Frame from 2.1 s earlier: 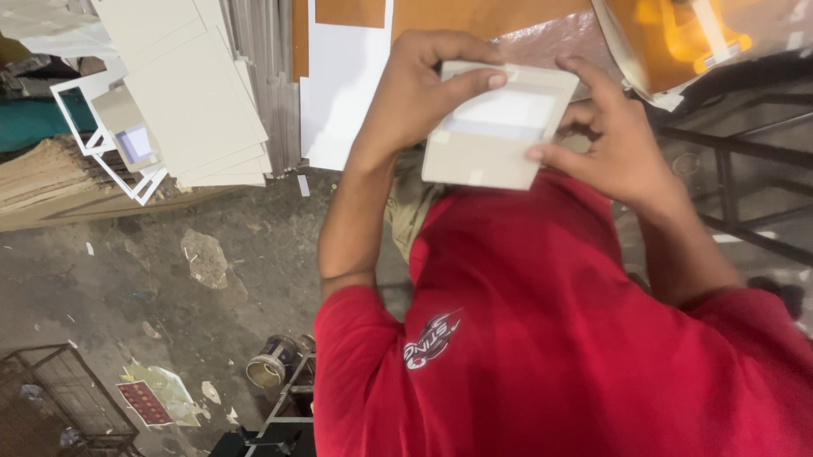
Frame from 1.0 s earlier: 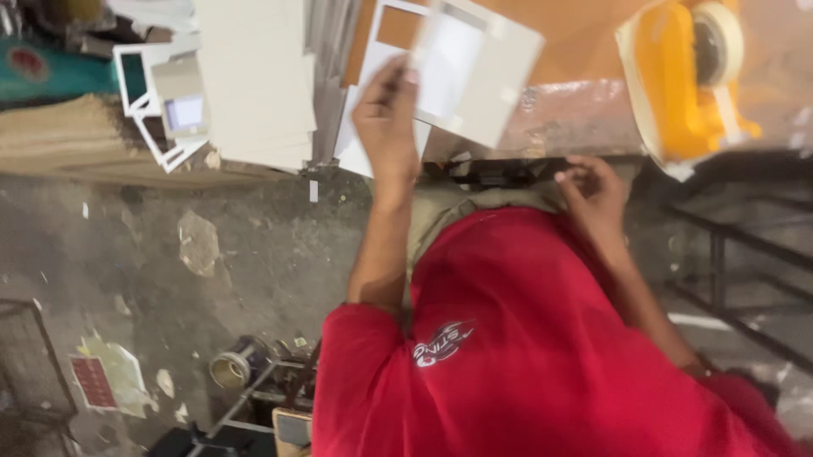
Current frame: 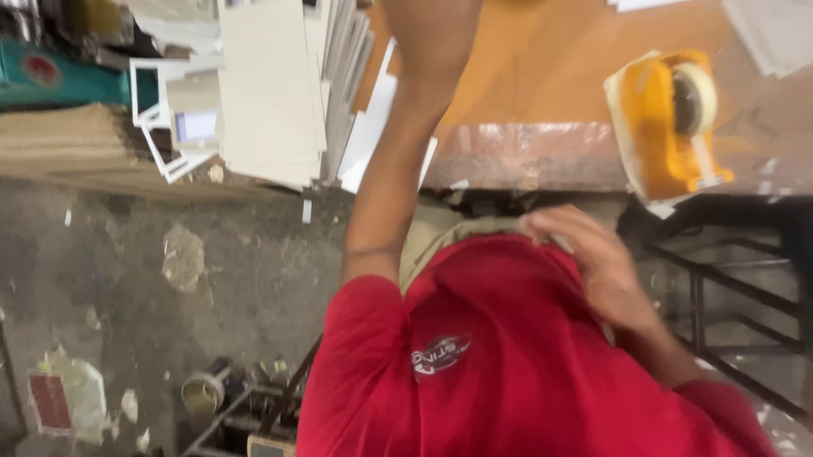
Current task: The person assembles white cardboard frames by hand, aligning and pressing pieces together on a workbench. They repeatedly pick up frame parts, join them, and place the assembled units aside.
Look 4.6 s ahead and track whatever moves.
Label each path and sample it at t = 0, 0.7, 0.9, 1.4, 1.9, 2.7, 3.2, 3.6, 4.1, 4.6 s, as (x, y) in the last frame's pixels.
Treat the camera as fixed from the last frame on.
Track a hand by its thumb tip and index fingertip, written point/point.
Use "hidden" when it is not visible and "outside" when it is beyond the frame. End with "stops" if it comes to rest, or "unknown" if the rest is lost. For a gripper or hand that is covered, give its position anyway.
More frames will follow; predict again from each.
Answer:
white cardboard blank with window: (269, 79) (269, 79) (296, 82) (263, 101) (463, 85) (501, 150) (498, 131) (509, 136) (594, 155) (554, 158)
left hand: outside (316, 118)/(222, 76) (330, 116)/(235, 66) (298, 132)/(193, 70) (482, 191)/(406, 120) (438, 100)/(440, 79) (470, 82)/(478, 60) (498, 86)/(512, 60) (594, 121)/(631, 90) (594, 138)/(618, 105)
right hand: (557, 253)/(537, 222) (560, 318)/(485, 261) (478, 241)/(420, 166) (463, 188)/(452, 146) (495, 164)/(483, 157) (553, 134)/(564, 103) (543, 122)/(574, 88) (563, 125)/(566, 111) (667, 182)/(678, 172) (618, 184)/(642, 163)

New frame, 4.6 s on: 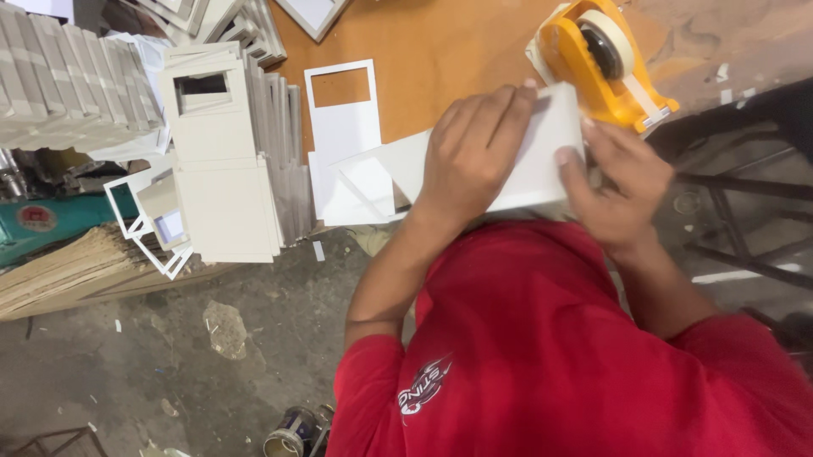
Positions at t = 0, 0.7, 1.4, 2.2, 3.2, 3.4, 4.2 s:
white cardboard blank with window: (470, 165) (462, 180) (460, 178) (420, 161) stops
left hand: (521, 117)/(528, 81) (496, 137)/(500, 117) (451, 131)/(459, 109) (375, 114)/(373, 99) stops
right hand: (570, 148)/(585, 121) (545, 173)/(543, 137) (508, 155)/(497, 122) (661, 104)/(672, 81) (648, 102)/(657, 96) (666, 103)/(672, 95) (660, 136)/(660, 142)

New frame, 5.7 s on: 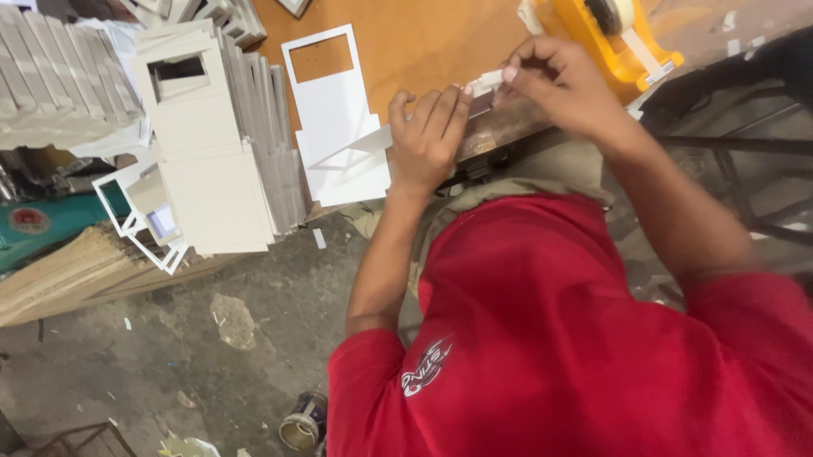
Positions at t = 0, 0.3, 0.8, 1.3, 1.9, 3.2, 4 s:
short strip of tape: (493, 79) (493, 86) (488, 102) (481, 107) stops
left hand: (458, 115)/(462, 88) (461, 115)/(462, 94) (464, 121)/(463, 106) (467, 123)/(465, 108) stops
right hand: (510, 73)/(507, 75) (507, 87)/(507, 87) (504, 97)/(505, 97) (497, 101)/(505, 100) stops

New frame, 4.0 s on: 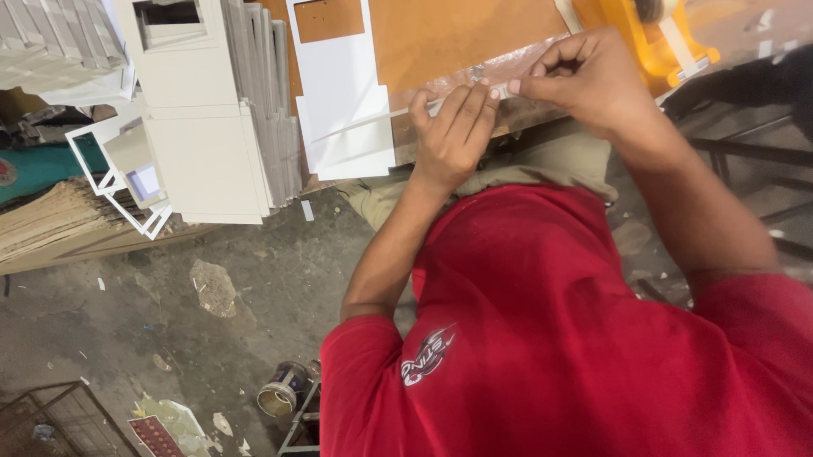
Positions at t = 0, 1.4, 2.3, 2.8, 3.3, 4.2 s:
white cardboard blank with window: (413, 114) (447, 121) (456, 128) (458, 130) stops
left hand: (490, 106)/(491, 88) (450, 46)/(447, 39) (451, 50)/(451, 41) (451, 50)/(453, 39) (447, 52)/(450, 38) (449, 47)/(457, 41)
right hand: (517, 83)/(532, 86) (481, 52)/(482, 38) (475, 54)/(473, 49) (475, 54)/(475, 50) (474, 54)/(471, 47) (464, 56)/(477, 53)

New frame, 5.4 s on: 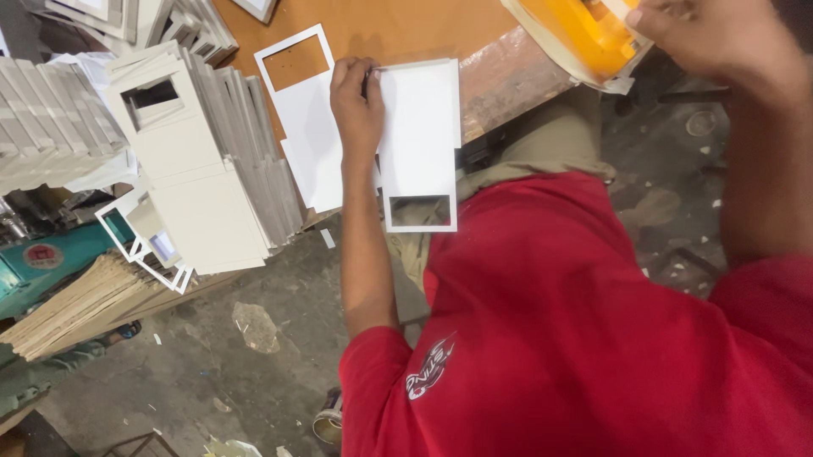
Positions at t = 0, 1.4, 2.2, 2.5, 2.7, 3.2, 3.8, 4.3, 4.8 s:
white cardboard blank with window: (418, 143) (414, 140) (426, 145) (427, 150) (427, 152) (423, 156) (420, 158) stops
short strip of tape: hidden (596, 103) (496, 135) (503, 142) (500, 145) (496, 146) (496, 151) (500, 157) (499, 159)
left hand: (374, 73)/(374, 65) (424, 70)/(431, 53) (470, 147)/(463, 157) (474, 151)/(462, 166) (476, 154)/(465, 168) (474, 161)/(464, 169) (475, 163)/(462, 171) stops
right hand: (637, 11)/(647, 9) (599, 111)/(609, 88) (514, 133)/(516, 56) (520, 137)/(518, 69) (520, 140)/(514, 80) (515, 146)/(512, 97) (513, 149)/(509, 103) (516, 151)/(506, 110) (514, 154)/(505, 115)

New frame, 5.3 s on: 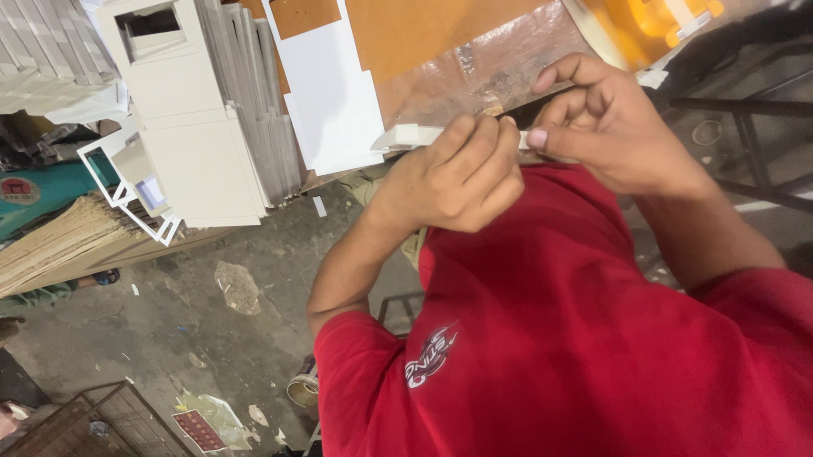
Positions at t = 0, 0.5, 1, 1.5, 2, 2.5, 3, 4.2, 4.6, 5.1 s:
white cardboard blank with window: (441, 137) (451, 125) (469, 87) (463, 89) (462, 90) (463, 92) (490, 80) (455, 44) (456, 48) (445, 47)
left hand: (499, 149)/(485, 156) (496, 129)/(481, 132) (417, 3)/(406, 1) (420, 14)/(414, 8) (418, 15)/(418, 3) (418, 14)/(419, 1) (415, 22)/(416, 12) (375, 104)/(371, 116) (376, 104)/(371, 114) (373, 100)/(364, 100)
right hand: (540, 137)/(535, 90) (559, 71)/(573, 40) (447, 15)/outside (444, 24)/(443, 14) (444, 24)/(440, 16) (444, 23)/(441, 15) (436, 24)/(440, 9) outside (725, 14)/(724, 5) (773, 29)/(794, 14)

